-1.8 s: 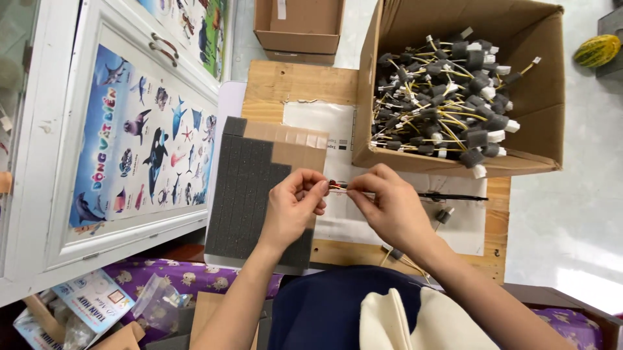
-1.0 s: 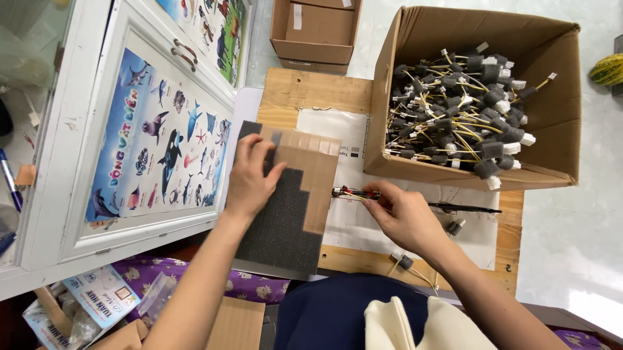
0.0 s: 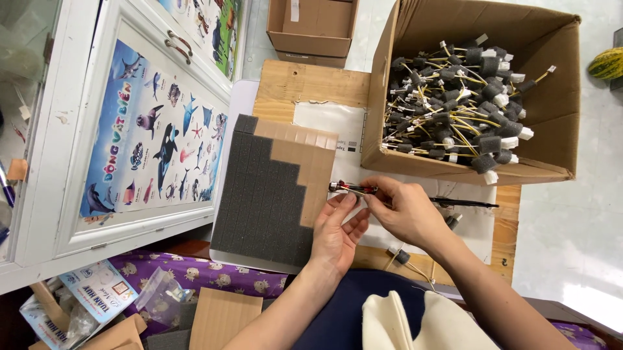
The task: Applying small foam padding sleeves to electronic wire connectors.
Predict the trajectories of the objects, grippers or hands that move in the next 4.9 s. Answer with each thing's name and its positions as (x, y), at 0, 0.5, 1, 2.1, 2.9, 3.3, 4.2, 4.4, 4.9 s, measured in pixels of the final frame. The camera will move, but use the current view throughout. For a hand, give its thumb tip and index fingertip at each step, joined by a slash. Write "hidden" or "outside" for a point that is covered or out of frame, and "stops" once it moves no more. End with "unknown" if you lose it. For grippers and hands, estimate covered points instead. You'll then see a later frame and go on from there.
yellow wire with white connectors: (362, 193) (364, 197) (364, 211) (450, 105) (406, 133) stops
yellow wire with white connectors: hidden hidden hidden (412, 222) (413, 221) (415, 245) (401, 224) (407, 217) (398, 197)
yellow wire with white connectors: hidden hidden hidden (401, 200) (401, 200) (408, 229) (371, 223) (384, 219) (377, 221)
small gray foam strip: (352, 197) (357, 184) (355, 203) (445, 101) (411, 149) stops
small gray foam strip: hidden hidden hidden (262, 144) (262, 144) (257, 144) (339, 186) (343, 183) (337, 187)
left hand: (348, 198)/(349, 196) (305, 176)/(358, 190) (351, 206)/(354, 187) (283, 161)/(278, 144) (266, 168)/(266, 148) (267, 162)/(249, 148) (352, 229)/(333, 192) (354, 233)/(335, 193) (348, 243)/(330, 198)
right hand: (367, 197)/(365, 185) (379, 198)/(378, 191) (380, 217)/(374, 205) (446, 131)/(465, 97) (411, 221)/(411, 212) (416, 246)/(415, 232) (401, 204)/(392, 206) (405, 199)/(398, 201) (405, 195)/(400, 193)

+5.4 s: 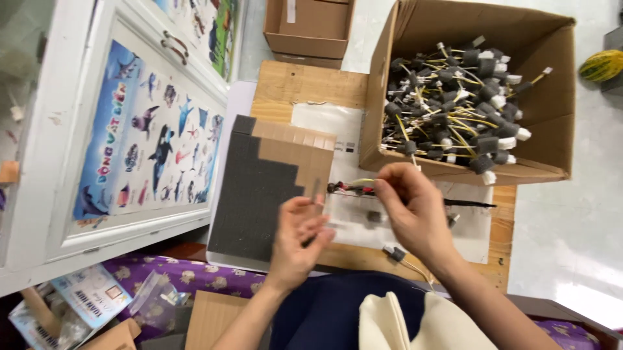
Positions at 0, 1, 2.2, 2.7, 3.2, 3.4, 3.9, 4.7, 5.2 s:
yellow wire with white connectors: (374, 181) (369, 189) (369, 188) (373, 204) (377, 210) (376, 210) (445, 102) hidden hidden
yellow wire with white connectors: (370, 215) (370, 215) (370, 215) (370, 215) (370, 215) (370, 215) (370, 215) (363, 188) (367, 183)
small gray foam strip: (316, 191) (318, 192) (361, 193) (363, 206) (366, 206) (369, 210) hidden hidden hidden
small gray foam strip: hidden hidden hidden hidden hidden (301, 185) (300, 182) (300, 178) (341, 190)
left hand: (335, 233)/(315, 199) (309, 201)/(307, 192) (347, 200)/(351, 208) (360, 211)/(361, 197) (342, 197)/(352, 168) (368, 230)/(360, 170) (291, 189)/(296, 172) (301, 191)/(294, 181) (330, 195)/(332, 189)
right hand: (377, 182)/(378, 178) (374, 195)/(375, 188) (373, 195)/(375, 189) (380, 211)/(379, 202) (380, 217)/(381, 212) (384, 210)/(384, 216) (438, 103)/(439, 85) (373, 203)/(371, 194) (371, 191)/(371, 173)

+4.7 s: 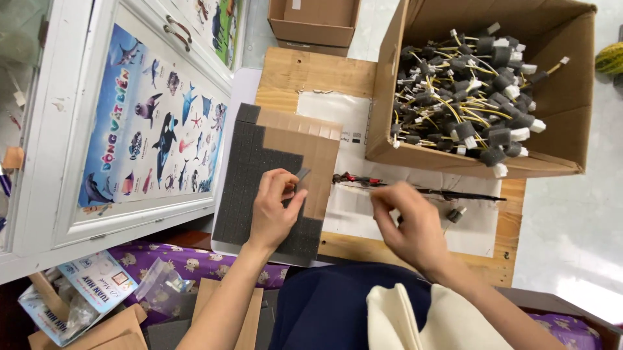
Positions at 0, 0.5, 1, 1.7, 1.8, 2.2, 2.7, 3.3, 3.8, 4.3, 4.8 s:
yellow wire with white connectors: (368, 192) (370, 185) (371, 185) (373, 202) (375, 202) (369, 214) (380, 205) (444, 120) hidden hidden hidden
yellow wire with white connectors: (422, 260) (422, 260) (422, 260) (422, 260) (422, 260) (422, 260) (422, 260) (422, 260) (413, 258) (411, 221) (371, 186)
small gray foam strip: (302, 178) (343, 191) (359, 189) (364, 203) (367, 205) (360, 208) (372, 206) (431, 111) hidden hidden hidden
small gray foam strip: hidden hidden hidden hidden hidden hidden (301, 208) (301, 208) (301, 208) (301, 208) (302, 229)
left hand: (303, 191)/(296, 181) (332, 196)/(335, 190) (351, 198)/(352, 196) (325, 174)/(369, 195) (360, 203)/(370, 192) (355, 198)/(363, 195) (369, 227)/(360, 161) (356, 201)/(334, 151) (317, 228)/(318, 199) (312, 244)/(298, 248) (316, 238)/(305, 220)
right hand: (376, 204)/(375, 196) (374, 192)/(375, 173) (373, 191)/(373, 182) (385, 209)/(381, 199) (382, 208)/(380, 202) (386, 227)/(380, 215) (389, 204)/(390, 213) (442, 134)/(443, 119) (420, 264)/(425, 258) (404, 239)/(397, 235) (378, 187)/(374, 176)

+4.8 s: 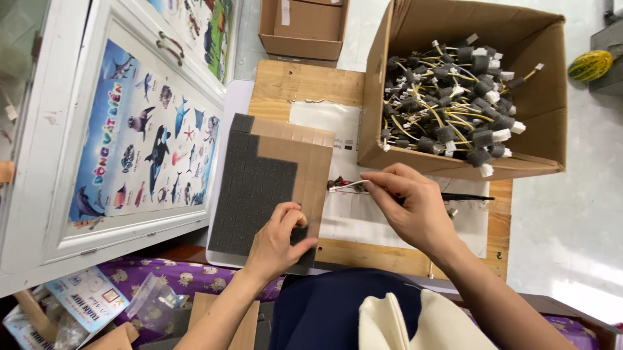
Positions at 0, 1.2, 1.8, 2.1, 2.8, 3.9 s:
yellow wire with white connectors: (362, 183) (359, 187) (366, 182) (372, 194) (373, 197) hidden
yellow wire with white connectors: (451, 213) (451, 213) hidden hidden hidden (448, 237)
small gray foam strip: (298, 231) (350, 192) (357, 186) (360, 194) (362, 197) hidden
left hand: (312, 240)/(300, 223) (348, 190)/(346, 191) (324, 184)/(359, 200) (317, 169)/(364, 188) (349, 205)/(346, 160) (273, 124)/(277, 111)
right hand: (370, 186)/(365, 176) (366, 193)/(362, 175) (374, 185)/(373, 185) (381, 199)/(380, 198) (380, 204)/(382, 204) (438, 252)/(429, 239)

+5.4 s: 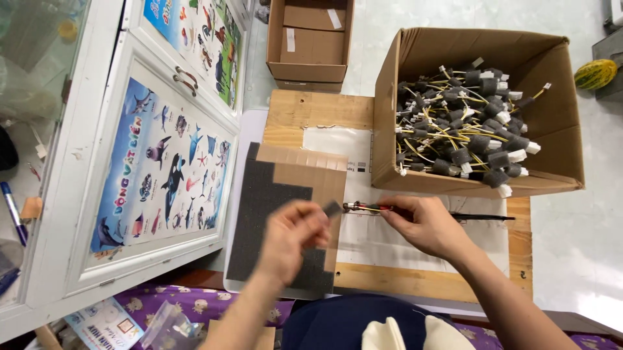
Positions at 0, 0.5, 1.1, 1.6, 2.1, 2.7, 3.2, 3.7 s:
yellow wire with white connectors: (378, 209) (373, 209) (369, 210) (380, 218) (406, 251) (417, 251) hidden hidden
small gray foam strip: (331, 209) (365, 219) (368, 219) (399, 229) (434, 278) (472, 291) hidden hidden
left hand: (319, 218)/(321, 212) (353, 227)/(354, 223) (356, 212)/(360, 216) (312, 208)/(366, 210) (388, 248)/(383, 218) (437, 284)/(422, 219) (462, 140)/(455, 103) (229, 183)/(237, 199)
right hand: (385, 214)/(383, 207) (380, 213)/(375, 204) (378, 217)/(370, 205) (391, 222)/(386, 213) (425, 265)/(420, 255) (430, 245)/(430, 258) outside (505, 199)/(485, 206)

